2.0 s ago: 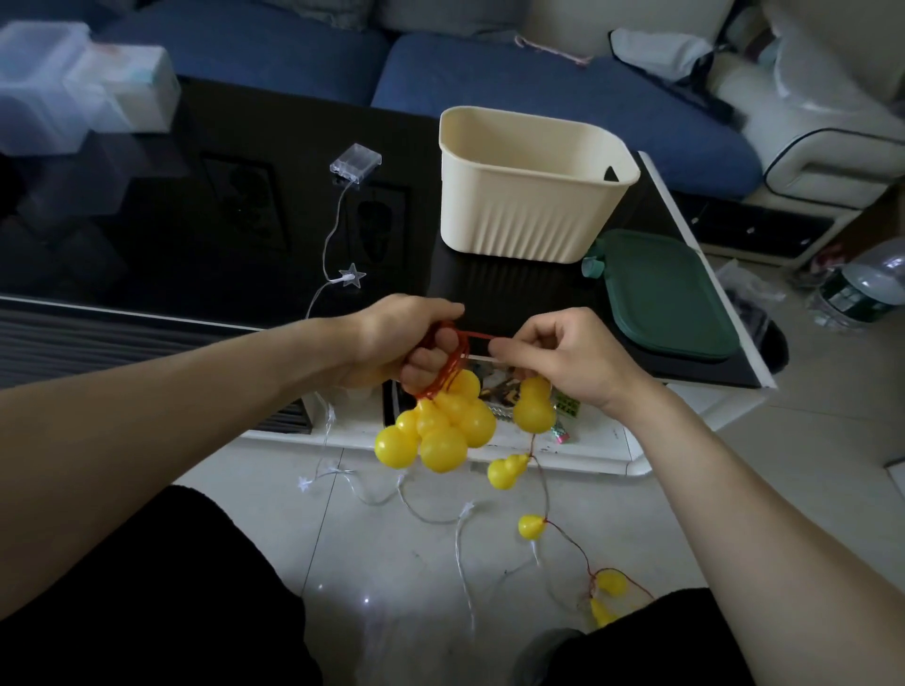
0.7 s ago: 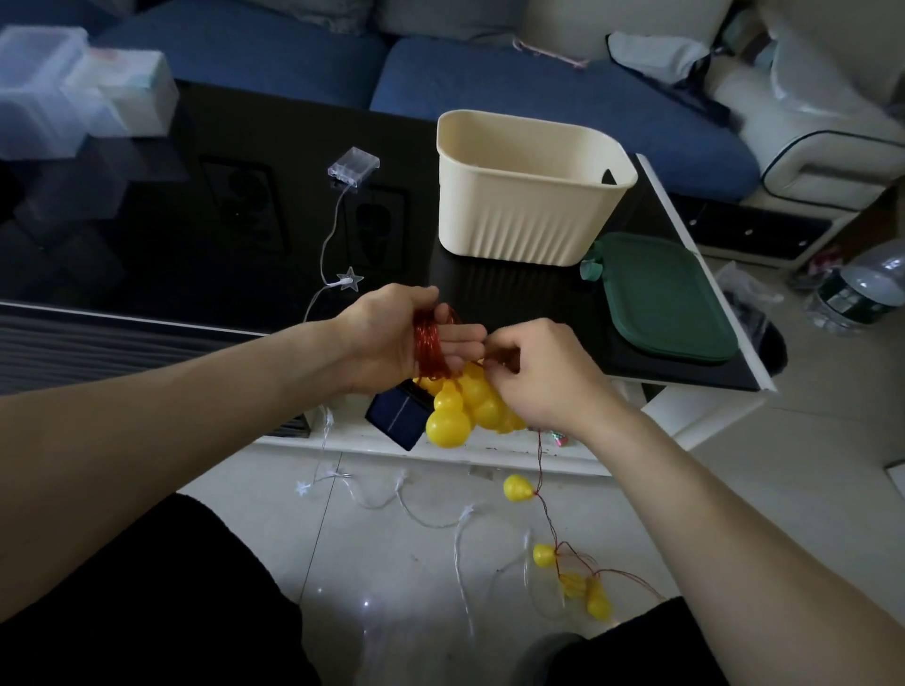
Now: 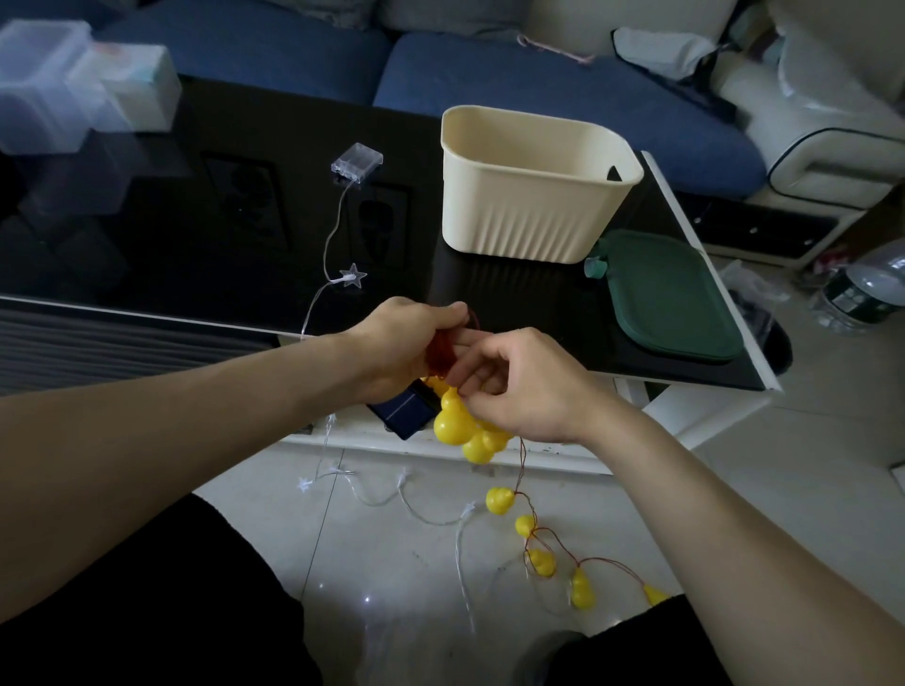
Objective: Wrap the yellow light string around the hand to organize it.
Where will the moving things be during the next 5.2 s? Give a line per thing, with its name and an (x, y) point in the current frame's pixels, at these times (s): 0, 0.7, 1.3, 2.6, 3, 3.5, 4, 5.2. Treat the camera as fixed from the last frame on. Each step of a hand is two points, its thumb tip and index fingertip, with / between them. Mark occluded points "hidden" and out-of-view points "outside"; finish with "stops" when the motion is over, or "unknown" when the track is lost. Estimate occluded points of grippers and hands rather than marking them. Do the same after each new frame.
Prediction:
yellow gourd light string with red wire: (458, 413) (453, 446) (429, 462) (460, 392) (457, 415) (439, 436) (438, 430) (476, 415)
left hand: (463, 310)/(476, 327) (497, 369)/(481, 395) (489, 371)/(457, 397) (463, 306)/(476, 321) (478, 334)/(487, 352) (477, 376)/(476, 392) (481, 343)/(469, 387) (461, 298)/(462, 330)
right hand: (466, 400)/(447, 388) (468, 412)/(493, 385) (473, 394)/(480, 389) (489, 366)/(504, 366) (463, 388)/(497, 369) (460, 415)/(491, 381) (468, 375)/(478, 376) (489, 382)/(479, 346)

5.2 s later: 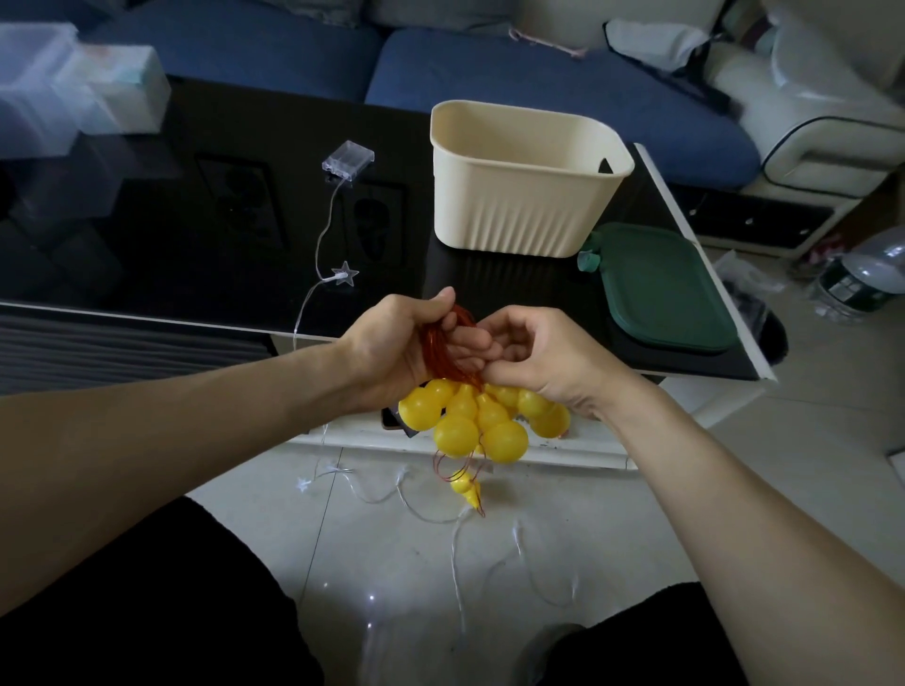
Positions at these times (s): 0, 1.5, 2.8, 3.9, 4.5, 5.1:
yellow gourd light string with red wire: (468, 410) (402, 424) (457, 445) (462, 454) (449, 455) (432, 466)
left hand: (451, 293)/(452, 325) (433, 340)/(415, 351) (476, 352)/(487, 382) (486, 355)/(468, 380) (484, 350)/(459, 391) (491, 368)/(467, 398)
right hand: (481, 377)/(470, 342) (535, 385)/(553, 402) (459, 381)/(452, 375) (479, 385)/(496, 412) (463, 415)/(453, 424) (492, 380)/(499, 375)

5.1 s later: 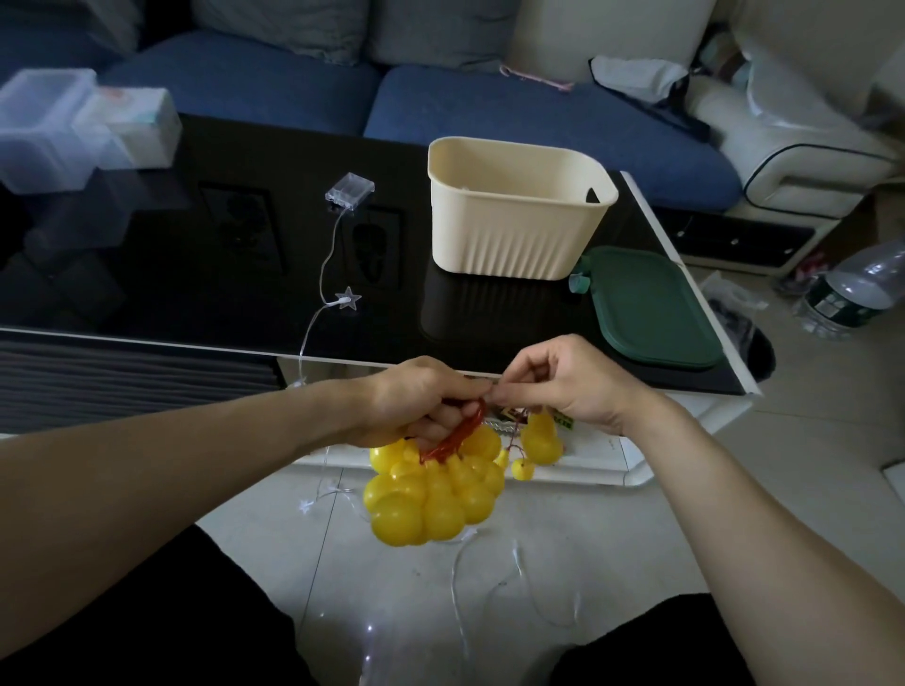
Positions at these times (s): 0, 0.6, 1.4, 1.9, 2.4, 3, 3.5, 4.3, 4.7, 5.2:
yellow gourd light string with red wire: (434, 481) (389, 450) (446, 442) (464, 470) (420, 477) (473, 474) (460, 464) (417, 443) (445, 442) (444, 431)
left hand: (489, 386)/(466, 414) (435, 361)/(415, 375) (437, 340)/(443, 357) (478, 380)/(501, 406) (490, 425)/(462, 440) (480, 371)/(470, 395) (482, 365)/(471, 383) (438, 350)/(429, 364) (448, 339)/(437, 359) (458, 342)/(466, 348)
right hand: (490, 398)/(496, 393) (535, 378)/(551, 431) (473, 435)/(460, 432) (458, 412)/(471, 395) (480, 436)/(495, 418) (478, 416)/(485, 395) (475, 407)/(492, 415) (527, 369)/(541, 391) (473, 406)/(460, 413) (481, 410)/(469, 430)

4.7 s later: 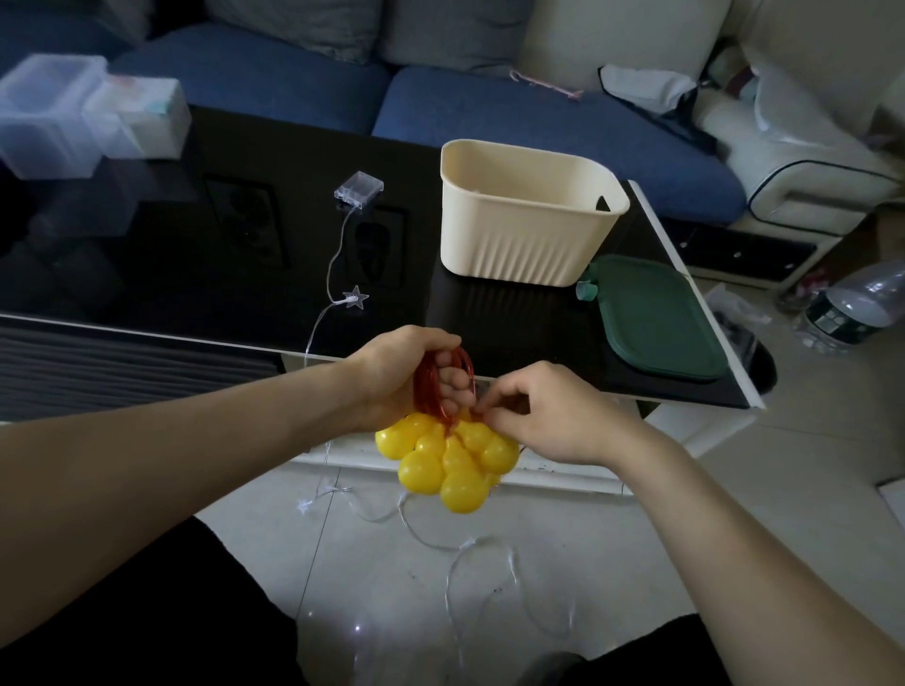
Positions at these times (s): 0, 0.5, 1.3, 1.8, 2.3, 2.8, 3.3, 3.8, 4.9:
yellow gourd light string with red wire: (451, 447) (451, 435) (451, 484) (410, 467) (424, 452) (431, 434) (449, 458) (436, 495) (442, 482)
left hand: (458, 343)/(446, 363) (468, 346)/(476, 352) (494, 377)/(502, 418) (487, 378)/(457, 407) (470, 355)/(457, 386) (440, 341)/(445, 362) (480, 357)/(479, 381) (496, 378)/(495, 424) (500, 402)/(478, 424)
right hand: (481, 411)/(467, 417) (489, 415)/(476, 436) (467, 426)/(500, 396) (492, 398)/(506, 417) (490, 396)/(496, 412) (485, 390)/(504, 425) (464, 433)/(473, 452) (457, 420)/(487, 415) (466, 443)/(489, 399)

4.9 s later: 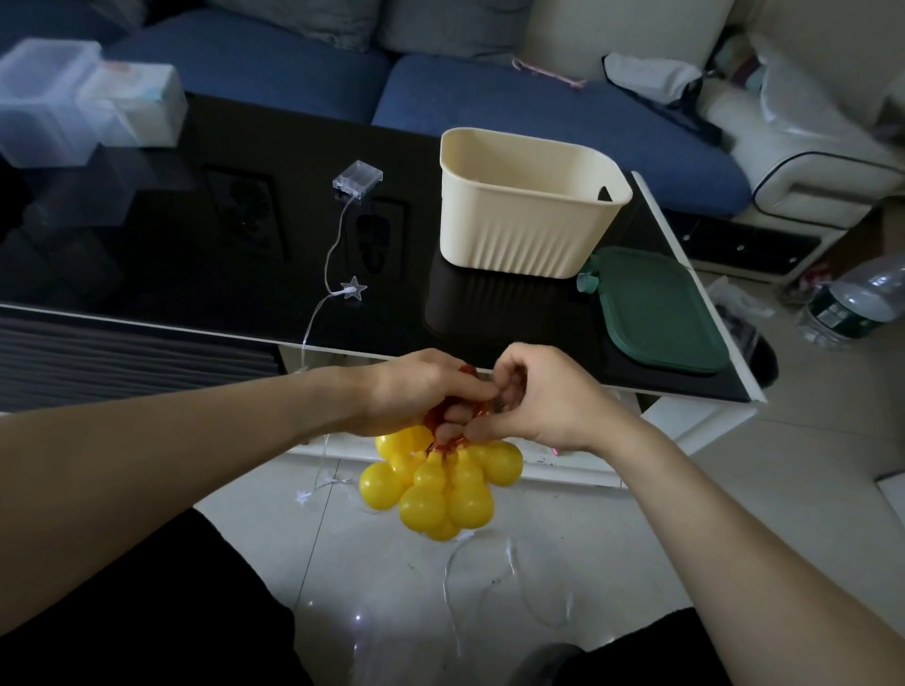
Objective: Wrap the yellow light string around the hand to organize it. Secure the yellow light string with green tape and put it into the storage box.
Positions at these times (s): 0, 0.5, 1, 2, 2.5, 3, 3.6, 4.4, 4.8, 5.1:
yellow gourd light string with red wire: (440, 474) (430, 476) (436, 429) (460, 435) (429, 447) (417, 442) (418, 444) (438, 450) (430, 435) (428, 440)
green tape strip: (587, 283) (587, 283) (587, 283) (587, 283) (587, 283) (587, 283) (580, 282) (471, 331) (477, 341) (468, 363)
left hand: (499, 394)/(476, 416) (493, 387)/(476, 432) (489, 328)/(473, 364) (473, 352)/(471, 379) (470, 344)/(463, 390) (443, 341)/(435, 373) (451, 348)/(439, 378) (454, 344)/(465, 381) (461, 318)/(452, 350) (450, 350)/(441, 364)
right hand: (464, 435)/(488, 391) (479, 415)/(460, 377) (471, 357)/(468, 341) (481, 367)/(473, 345) (466, 390)/(464, 362) (589, 303)/(583, 288) (582, 290)/(596, 281) (475, 319)/(441, 326) (467, 341)/(450, 328) (476, 362)/(452, 343)

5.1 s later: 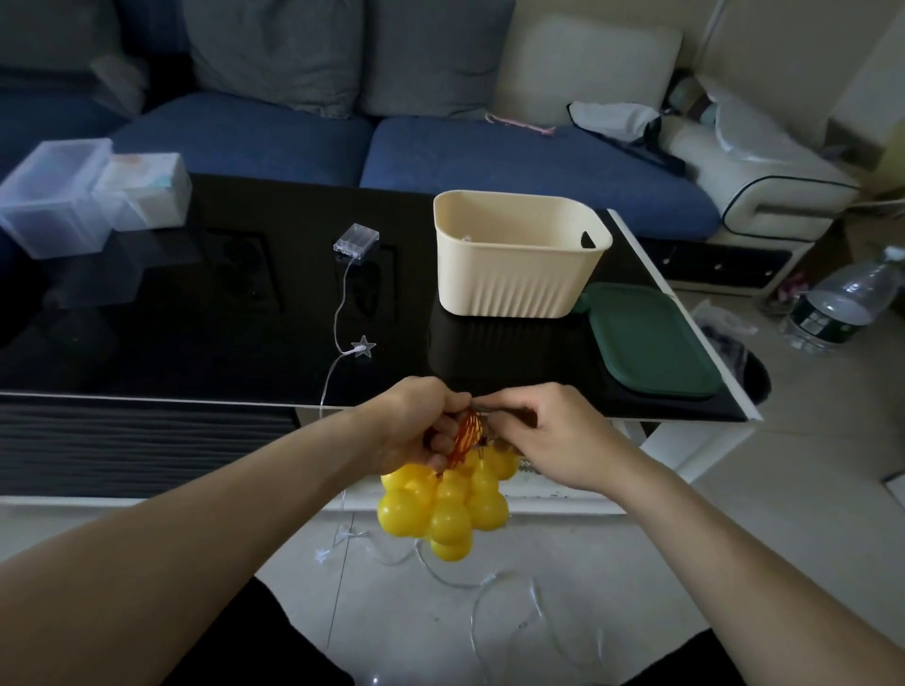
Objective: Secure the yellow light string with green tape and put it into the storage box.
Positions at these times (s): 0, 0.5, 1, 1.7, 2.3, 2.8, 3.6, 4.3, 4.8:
yellow gourd light string with red wire: (451, 491) (460, 501) (458, 497) (473, 486) (486, 487) (477, 481) stops
green tape strip: (482, 413) (485, 422) (506, 404) (492, 426) (500, 426) (493, 422) (495, 420) (504, 418) hidden
left hand: (463, 401)/(457, 416) (472, 412)/(468, 427) (465, 403)/(464, 420) (473, 396)/(483, 420) (486, 439)/(497, 444) (475, 433)/(485, 429) (488, 453)/(479, 454) (467, 437)/(484, 436) (495, 432)/(497, 435)
right hand: (489, 412)/(465, 396) (479, 453)/(481, 424) (486, 406)/(482, 411) (490, 414)/(522, 435) (492, 411)/(536, 432) (493, 416)/(515, 436) (483, 424)/(497, 433) (496, 418)/(512, 420) (468, 395)/(487, 418)

